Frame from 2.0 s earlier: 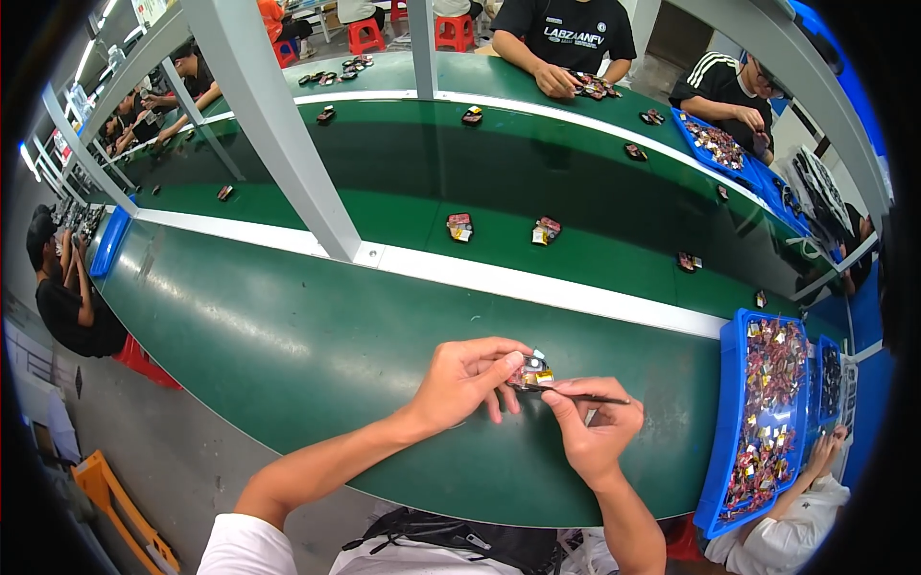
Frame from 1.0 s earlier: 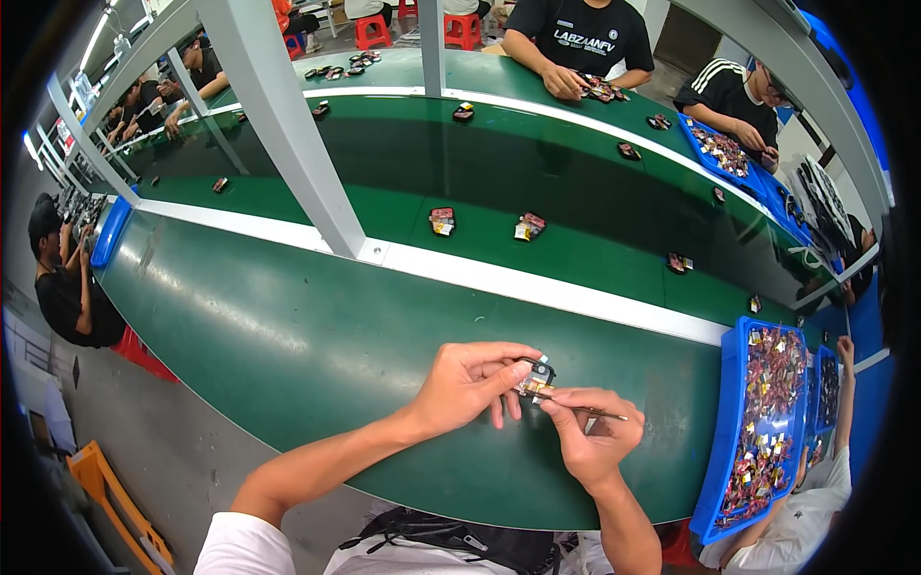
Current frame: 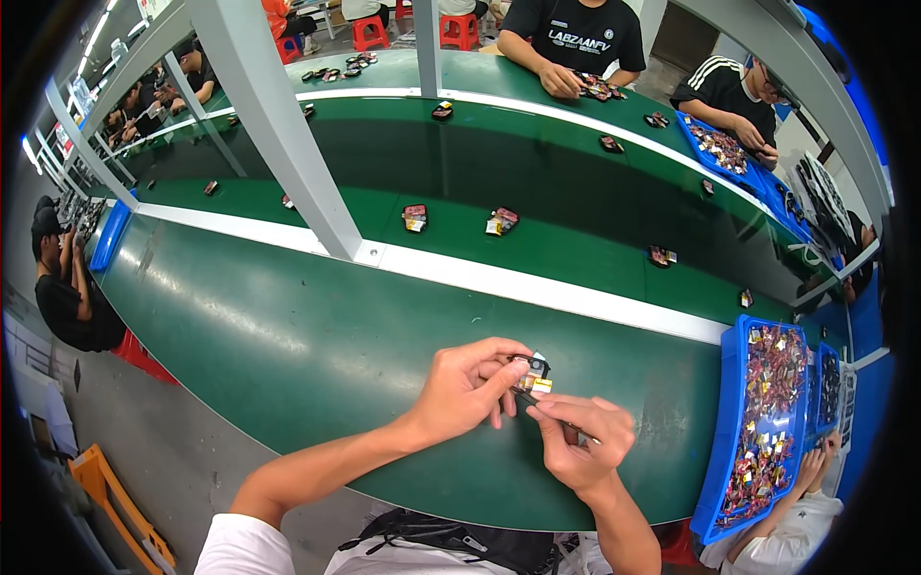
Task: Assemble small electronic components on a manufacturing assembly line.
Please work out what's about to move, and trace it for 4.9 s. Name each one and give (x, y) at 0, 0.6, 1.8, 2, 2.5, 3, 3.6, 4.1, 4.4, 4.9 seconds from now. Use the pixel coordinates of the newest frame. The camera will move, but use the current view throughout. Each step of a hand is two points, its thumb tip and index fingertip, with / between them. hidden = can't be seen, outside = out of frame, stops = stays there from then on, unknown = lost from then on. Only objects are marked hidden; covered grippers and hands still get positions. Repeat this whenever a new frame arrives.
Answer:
black tweezers: (564, 421) (568, 436) (605, 412) (597, 412) (599, 401) (583, 388) (575, 380) stops
small black electronic module: (530, 378) (533, 385) (544, 246) stops
small black electronic module: (502, 221) (502, 221) (502, 221) (492, 258) (610, 408) (533, 383) (530, 368) stops
left hand: (522, 367)/(531, 355) (529, 373)/(535, 361) (475, 222)/(483, 212) (453, 216)/(457, 210) (485, 313)/(483, 319) (510, 363)/(516, 356) (509, 356)/(512, 349) stops
right hand: (538, 404)/(547, 406) (546, 411)/(545, 413) (588, 407)/(600, 405) (580, 407)/(594, 405) (576, 398)/(589, 391) (561, 386)/(573, 382) (554, 381)/(565, 375) stops

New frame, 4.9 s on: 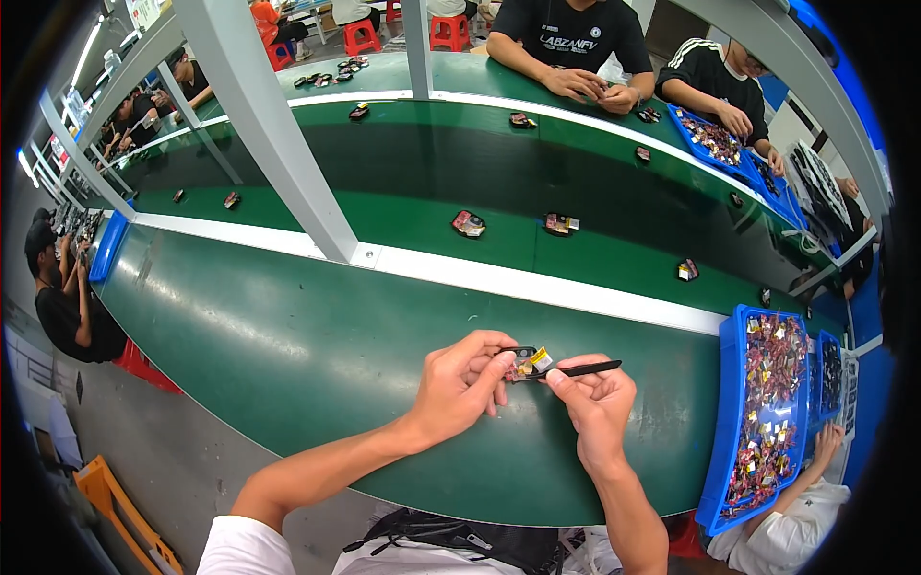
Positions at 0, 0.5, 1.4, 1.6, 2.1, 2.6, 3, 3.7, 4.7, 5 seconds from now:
black tweezers: (578, 369) (578, 372) (585, 394) (583, 396) (581, 402) (576, 393) (567, 406) (564, 424) (586, 407) (606, 406)
small black electronic module: (527, 364) (525, 365) (535, 369) (533, 367) (531, 365) (531, 367) (530, 370) (536, 373) (577, 275) (530, 244)
left hand: (508, 359)/(515, 346) (506, 359)/(512, 348) (515, 364)/(531, 345) (513, 365)/(530, 343) (510, 361)/(527, 338) (509, 358)/(526, 347) (509, 357)/(525, 349) (517, 376)/(531, 341) (566, 261)/(558, 256) (444, 184)/(436, 180)
right hand: (554, 372)/(564, 365) (553, 376)/(560, 369) (553, 388)/(567, 386) (552, 388)/(566, 387) (549, 390)/(561, 389) (545, 389)/(559, 384) (536, 397)/(548, 389) (539, 401)/(541, 402) (569, 397)/(582, 397) (588, 396)/(604, 395)

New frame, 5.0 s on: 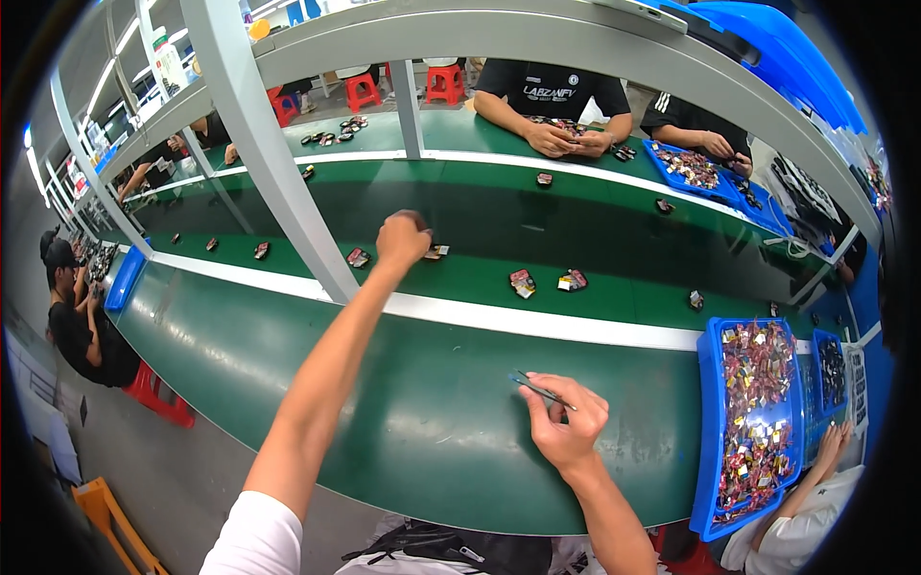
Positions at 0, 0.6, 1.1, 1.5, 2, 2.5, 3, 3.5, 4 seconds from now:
black tweezers: (544, 392) (540, 393) (548, 376) (532, 379) (523, 377) (528, 373) (528, 385) (523, 391) (518, 391)
small black electronic module: (433, 252) (426, 259) (472, 352) (474, 357) (472, 355) (473, 356) (473, 362) stops
left hand: (426, 231)/(421, 228) (419, 255)/(410, 255) (471, 352)/(473, 349) (478, 363)/(481, 358) (477, 364)/(482, 356) (478, 365)/(483, 357) (479, 362)/(489, 363) stops
right hand: (530, 386)/(539, 382) (523, 388)/(532, 383) (527, 379)/(538, 374) (511, 379)/(519, 374) (505, 379)/(512, 373) (507, 377)/(514, 371) (505, 381)/(513, 379) (499, 387)/(506, 385) (493, 389)/(501, 385)

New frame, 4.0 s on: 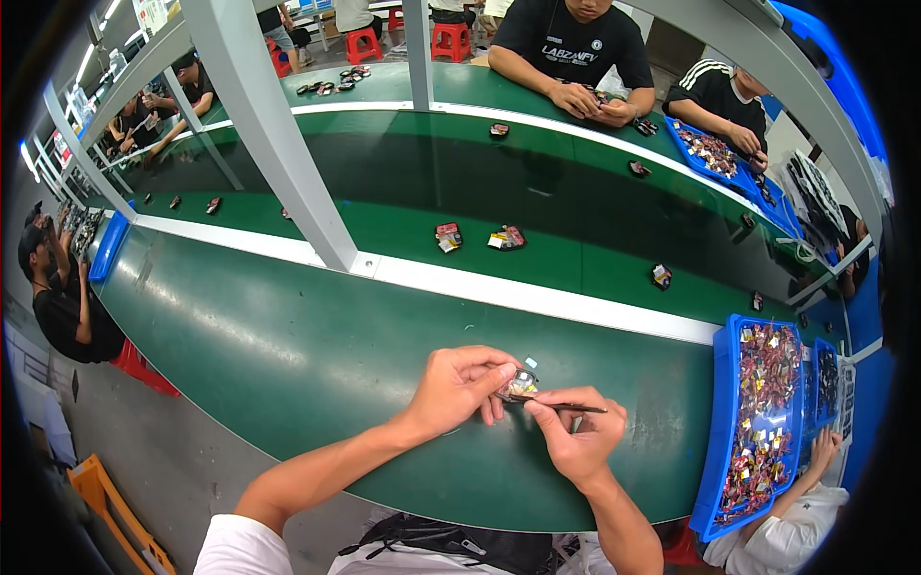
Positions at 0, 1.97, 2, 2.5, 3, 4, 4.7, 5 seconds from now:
black tweezers: (561, 405) (549, 429) (549, 429) (545, 447) (564, 433) (580, 425) (582, 414) (587, 396)
small black electronic module: (520, 385) (520, 382) (519, 382) (525, 392) (539, 407) (569, 285) stops
small black electronic module: (507, 239) (507, 239) (507, 239) (507, 239) (507, 239) (406, 228) (453, 255) (516, 382)
left hand: (509, 368)/(520, 367) (515, 376)/(516, 367) (515, 376)/(515, 368) (516, 374)/(512, 369) (533, 358)/(523, 357) (411, 222)/(395, 240) (442, 248)/(437, 253) (503, 362)/(501, 358)
right hand: (531, 402)/(542, 398) (528, 409)/(526, 411) (528, 409)/(525, 411) (533, 422)/(519, 421) (550, 410)/(549, 415) (566, 415)/(578, 416) (563, 413)/(576, 410) (561, 400)/(572, 391)

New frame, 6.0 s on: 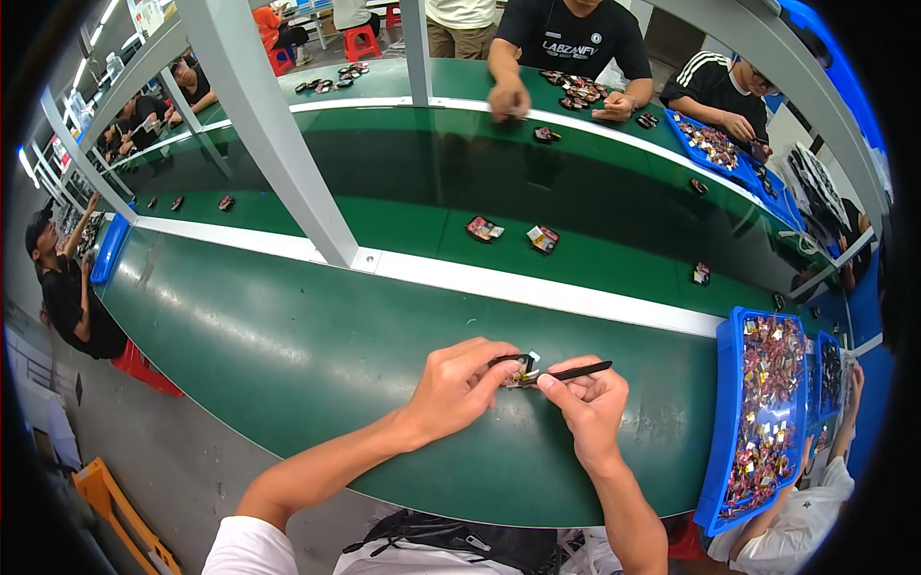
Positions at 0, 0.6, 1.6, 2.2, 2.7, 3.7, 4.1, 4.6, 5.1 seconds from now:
black tweezers: (570, 374) (579, 373) (578, 389) (566, 408) (562, 401) (556, 428) (549, 432) (569, 418) (588, 416)
small black electronic module: (517, 371) (529, 369) (535, 368) (527, 376) (527, 375) (539, 377) (533, 384) (569, 295) (644, 293)
left hand: (514, 366)/(516, 355) (514, 363)/(525, 352) (516, 364)/(530, 349) (510, 362)/(523, 358) (506, 360)/(519, 357) (521, 373)/(529, 356) (516, 371)/(522, 357) (558, 258)/(552, 253) (444, 245)/(422, 250)
right hand: (545, 379)/(552, 372) (553, 378)/(560, 369) (549, 384)/(559, 382) (531, 398)/(541, 397) (534, 397)/(545, 388) (536, 405)/(533, 407) (531, 406)/(527, 409) (555, 406)/(567, 406) (572, 407)/(585, 407)

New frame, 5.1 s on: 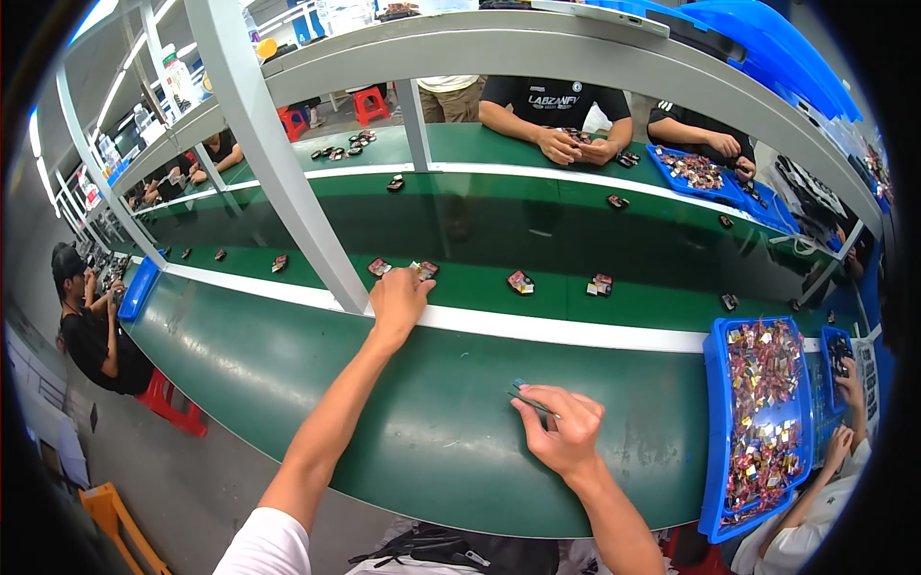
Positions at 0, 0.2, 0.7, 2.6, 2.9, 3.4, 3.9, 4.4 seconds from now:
black tweezers: (534, 404) (530, 408) (521, 413) (520, 387) (526, 381) stops
small black electronic module: (424, 270) (417, 271) (408, 269) (470, 369) (480, 379) stops
left hand: (429, 285)/(413, 290) (415, 280)/(401, 286) (405, 263)/(404, 270) (465, 359)/(469, 363) (473, 368)/(477, 370) stops
right hand: (521, 399)/(528, 396) (519, 404)/(524, 400) (510, 408)/(517, 407) (500, 388)/(507, 382) (508, 383)/(516, 376) stops

